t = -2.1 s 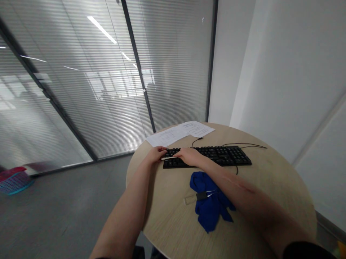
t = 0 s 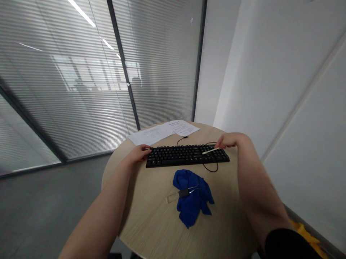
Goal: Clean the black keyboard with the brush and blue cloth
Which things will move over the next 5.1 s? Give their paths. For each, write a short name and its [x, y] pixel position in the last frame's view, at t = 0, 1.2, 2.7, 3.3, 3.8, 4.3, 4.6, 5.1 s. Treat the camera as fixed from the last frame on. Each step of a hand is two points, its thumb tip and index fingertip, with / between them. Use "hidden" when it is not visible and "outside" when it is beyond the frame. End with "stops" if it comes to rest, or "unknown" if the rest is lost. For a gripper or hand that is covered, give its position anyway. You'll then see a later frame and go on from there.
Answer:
small white cleaning brush: [210, 151] [150, 162] [195, 156] [204, 146] [211, 137] [221, 146] [216, 145] [207, 148]
right hand: [219, 149]/[215, 149] [160, 161]/[154, 159] [205, 156]/[200, 155] unknown

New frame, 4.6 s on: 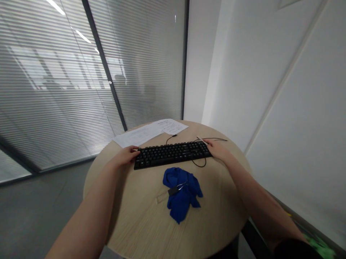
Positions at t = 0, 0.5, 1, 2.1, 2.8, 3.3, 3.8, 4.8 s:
small white cleaning brush: [203, 142] [195, 146] [193, 145] [200, 144] [195, 145] [198, 149] [201, 146] [205, 145]
right hand: [208, 145]/[201, 141] [199, 149]/[194, 145] [195, 147]/[192, 146] [204, 148]/[198, 146] [199, 149]/[195, 147] [204, 155]/[199, 154] [209, 149]/[206, 148] [208, 147]/[204, 145]

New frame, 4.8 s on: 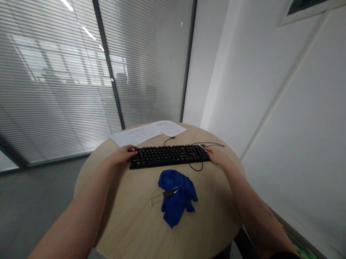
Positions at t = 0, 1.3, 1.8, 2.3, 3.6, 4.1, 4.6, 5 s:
small white cleaning brush: [203, 149] [201, 151] [204, 154] [207, 157] [206, 152] [209, 157] [207, 152] [206, 148]

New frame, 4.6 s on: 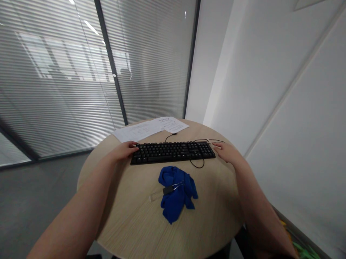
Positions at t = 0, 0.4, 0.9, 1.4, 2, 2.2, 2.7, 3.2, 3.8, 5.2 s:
small white cleaning brush: [209, 148] [208, 145] [208, 146] [210, 149] [213, 153] [214, 156] [220, 154] [207, 147] [209, 151] [207, 157]

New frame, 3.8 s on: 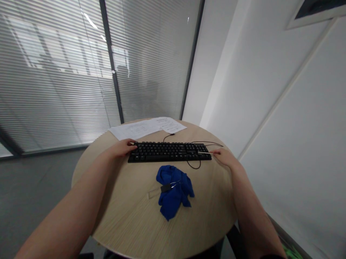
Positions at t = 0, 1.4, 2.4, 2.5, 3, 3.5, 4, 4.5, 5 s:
small white cleaning brush: [205, 153] [203, 158] [206, 160] [206, 160] [203, 160] [203, 158] [208, 159] [221, 158] [214, 141]
right hand: [214, 154]/[209, 153] [209, 156]/[208, 157] [211, 159]/[212, 161] [212, 159]/[213, 161] [209, 158]/[208, 158] [209, 158]/[209, 159] [214, 159]/[214, 160] [229, 160]/[228, 161] [218, 142]/[218, 145]

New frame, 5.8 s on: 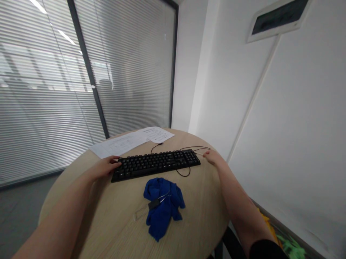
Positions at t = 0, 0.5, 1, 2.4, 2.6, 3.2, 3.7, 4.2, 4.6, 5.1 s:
small white cleaning brush: [200, 155] [204, 159] [209, 158] [186, 153] [185, 153] [185, 154] stops
right hand: [204, 156]/[203, 158] [208, 161]/[209, 162] [214, 159]/[213, 159] [188, 155]/[184, 152] [187, 156]/[183, 152] [187, 156]/[183, 153] [185, 161]/[183, 154] [187, 162]/[182, 153] [186, 162]/[181, 153] [188, 164]/[183, 155]

